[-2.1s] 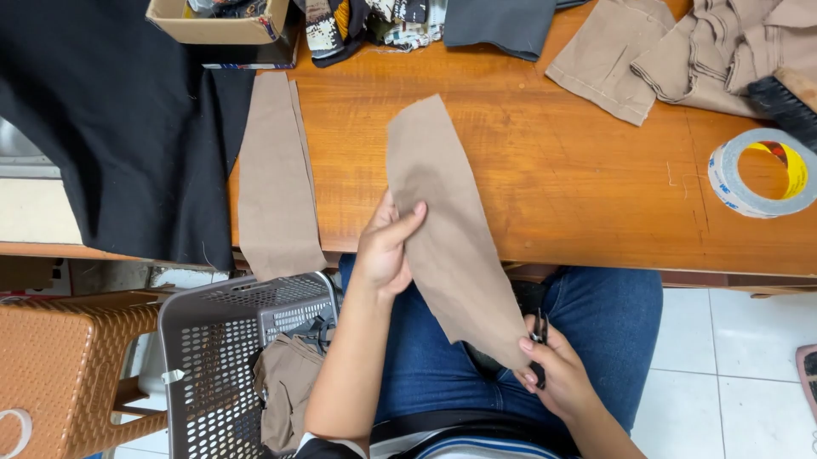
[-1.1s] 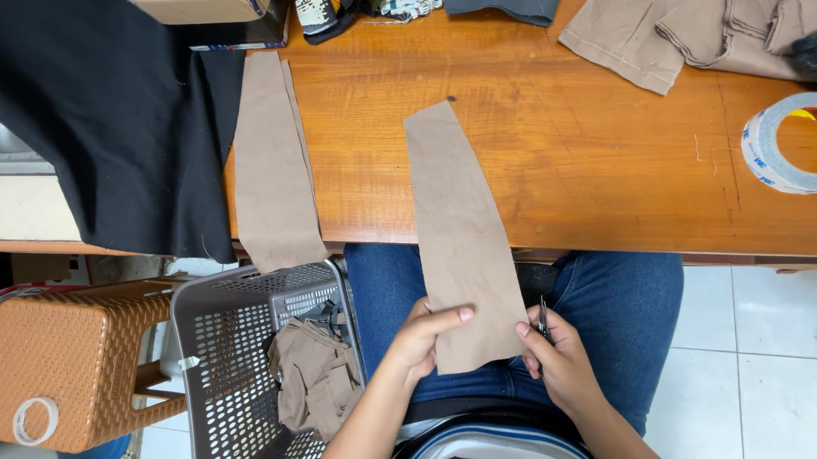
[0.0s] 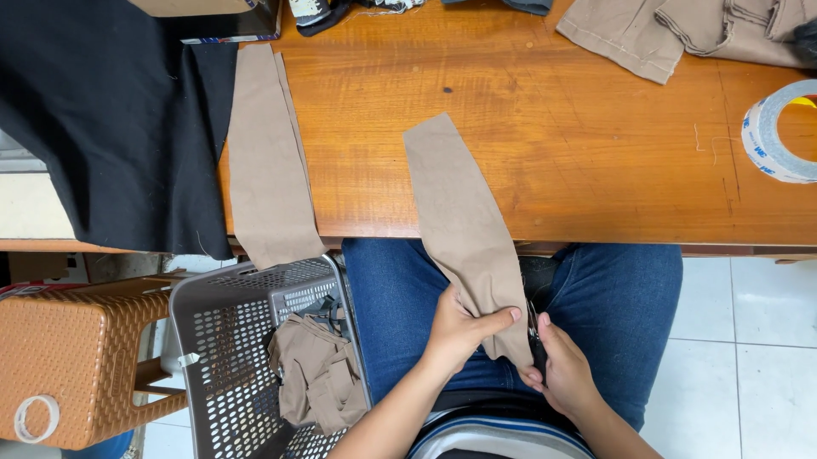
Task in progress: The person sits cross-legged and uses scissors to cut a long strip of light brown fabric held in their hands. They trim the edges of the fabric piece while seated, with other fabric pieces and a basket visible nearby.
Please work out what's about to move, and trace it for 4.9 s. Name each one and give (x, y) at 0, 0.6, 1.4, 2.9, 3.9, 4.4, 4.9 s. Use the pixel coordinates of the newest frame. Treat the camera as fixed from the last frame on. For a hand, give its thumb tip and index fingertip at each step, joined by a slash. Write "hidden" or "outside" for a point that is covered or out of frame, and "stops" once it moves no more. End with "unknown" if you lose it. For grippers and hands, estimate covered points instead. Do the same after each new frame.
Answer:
left hand: (519, 310)/(506, 285) (526, 314)/(513, 301) stops
right hand: (540, 314)/(504, 346) (543, 315)/(500, 339) (545, 316)/(506, 351) (544, 320)/(512, 364) (542, 321)/(506, 358) stops

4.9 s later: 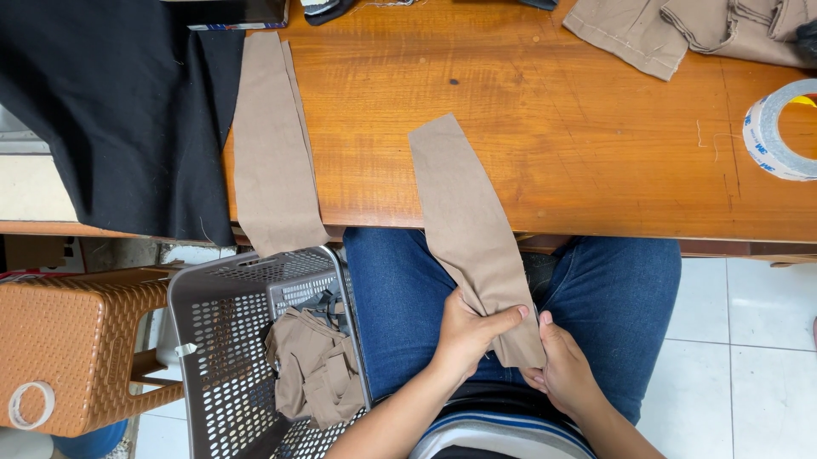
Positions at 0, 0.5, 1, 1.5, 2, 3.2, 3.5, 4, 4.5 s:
small black thread snips: (540, 329) (543, 330) (540, 325) (541, 329) (542, 333) (544, 333) (545, 333) (545, 333) (557, 333)
left hand: (528, 309)/(518, 293) (527, 311)/(517, 293) (529, 312)/(514, 293) (527, 312)/(513, 295) (530, 319)/(514, 295) (531, 322)/(517, 295) (530, 321)/(515, 297) (528, 315)/(512, 291) (498, 294)/(496, 263)
right hand: (543, 311)/(509, 346) (545, 310)/(509, 347) (544, 310)/(514, 352) (542, 311)/(513, 347) (545, 310)/(526, 352) (544, 311)/(523, 351) (548, 313)/(523, 347) (550, 314)/(518, 350) (539, 331)/(529, 335)

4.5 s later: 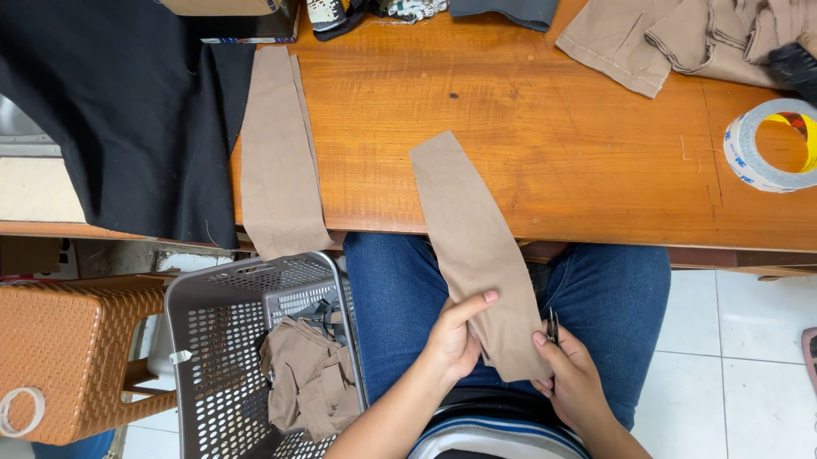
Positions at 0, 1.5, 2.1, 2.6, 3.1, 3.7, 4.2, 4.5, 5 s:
left hand: (496, 296)/(494, 266) (521, 315)/(514, 300) (524, 317)/(512, 300) stops
right hand: (535, 334)/(525, 338) (544, 316)/(515, 344) (542, 318)/(515, 350) (542, 317)/(522, 352) (541, 317)/(499, 332) (542, 316)/(500, 327) (542, 316)/(509, 320) (541, 314)/(507, 315) (541, 311)/(506, 314)

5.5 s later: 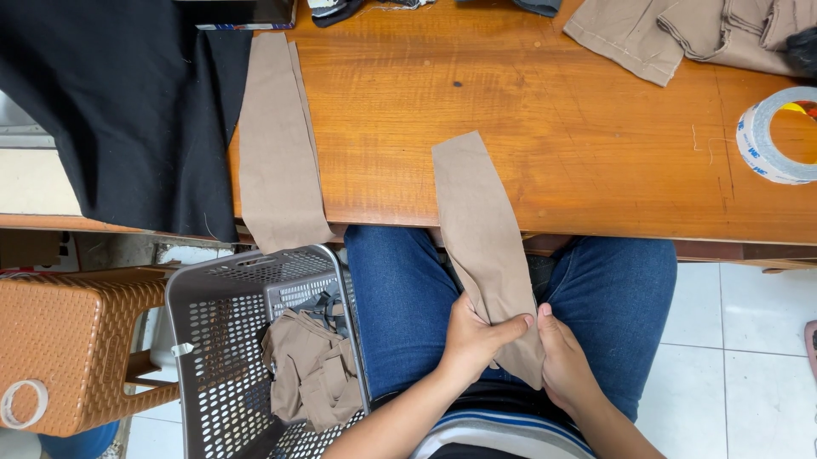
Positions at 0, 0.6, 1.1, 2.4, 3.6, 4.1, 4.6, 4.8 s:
light brown tapered fabric strip: (486, 252) (490, 256) (490, 257) (491, 257) (523, 215) (502, 158) (496, 107) (488, 95)
small black thread snips: hidden hidden hidden hidden (578, 257) (556, 156) (554, 99) (550, 85)
left hand: (530, 318)/(519, 296) (533, 322)/(522, 296) (533, 324)/(518, 297) (536, 325)/(520, 294) (505, 176)/(532, 171) (479, 76)/(506, 73) (491, 50)/(496, 35) (474, 21)/(480, 11)
right hand: (545, 304)/(506, 305) (547, 304)/(515, 308) (546, 302)/(508, 305) (548, 298)/(517, 301) (552, 263)/(553, 263) (528, 163)/(512, 154) (519, 113)/(531, 113) (514, 103)/(524, 97)

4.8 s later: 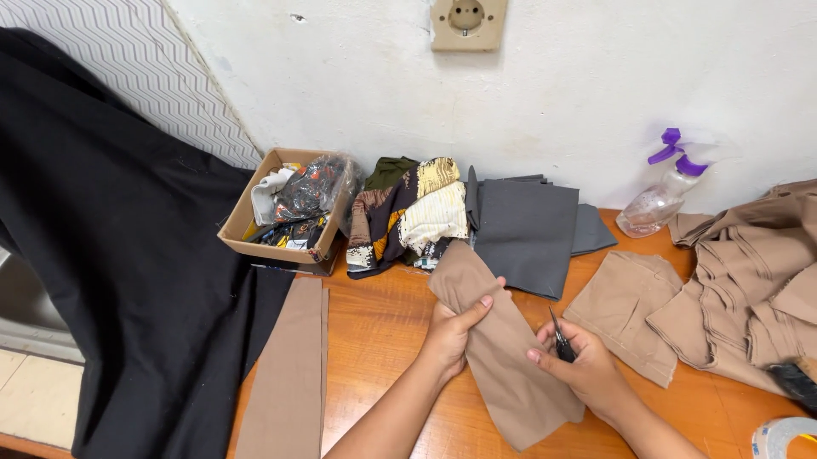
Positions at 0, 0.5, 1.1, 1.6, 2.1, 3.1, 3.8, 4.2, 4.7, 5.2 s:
light brown tapered fabric strip: (506, 349) (513, 315) (511, 285) (515, 284) (520, 287) stops
small black thread snips: (562, 342) (565, 302) (571, 277) (566, 280) (554, 281) (550, 272) (546, 268) (545, 269) (545, 267) (554, 277)
left hand: (494, 298)/(498, 280) (518, 288)/(532, 263) (510, 245)/(505, 242) (524, 255)/(514, 244) (528, 259)/(519, 256) (531, 263)/(478, 277) (532, 261)/(487, 280) (531, 262)/(478, 278) (530, 260)/(504, 277) (537, 265)/(490, 278)
right hand: (529, 352)/(538, 347) (532, 317)/(539, 303) (539, 281)/(549, 280) (567, 250)/(545, 278) (553, 257)/(520, 280) (552, 255)/(522, 268) (548, 255)/(514, 272) (547, 255)/(515, 267) (546, 254)/(512, 265) (554, 252)/(532, 266)

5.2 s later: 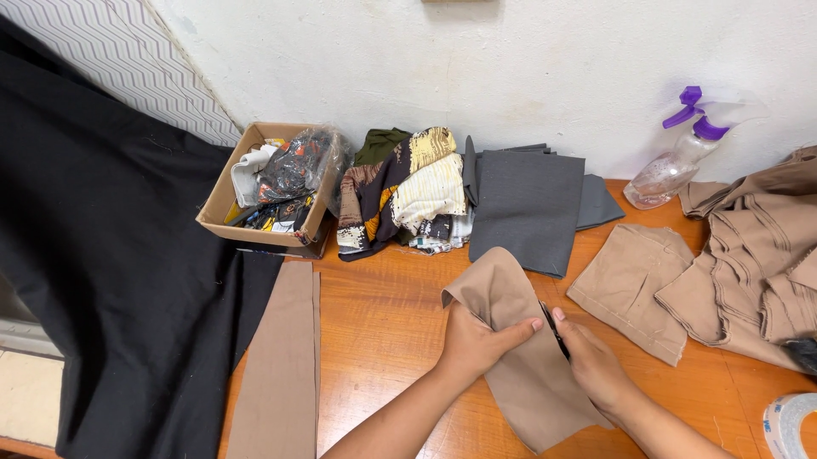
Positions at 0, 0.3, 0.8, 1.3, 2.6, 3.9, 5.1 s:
small black thread snips: (558, 334) (559, 335) (557, 333) (551, 316) (555, 318) (554, 316) (561, 330)
left hand: (538, 322)/(487, 336) (542, 322)/(516, 323) (543, 327)/(515, 332) (543, 326)/(522, 327) (548, 332)/(529, 322) (547, 331)/(533, 323) (499, 299)/(523, 271)
right hand: (558, 308)/(534, 319) (557, 305)/(517, 327) (556, 305)/(517, 332) (556, 306)/(511, 331) (558, 303)/(521, 342) (558, 302)/(521, 341) (532, 338)/(548, 343)

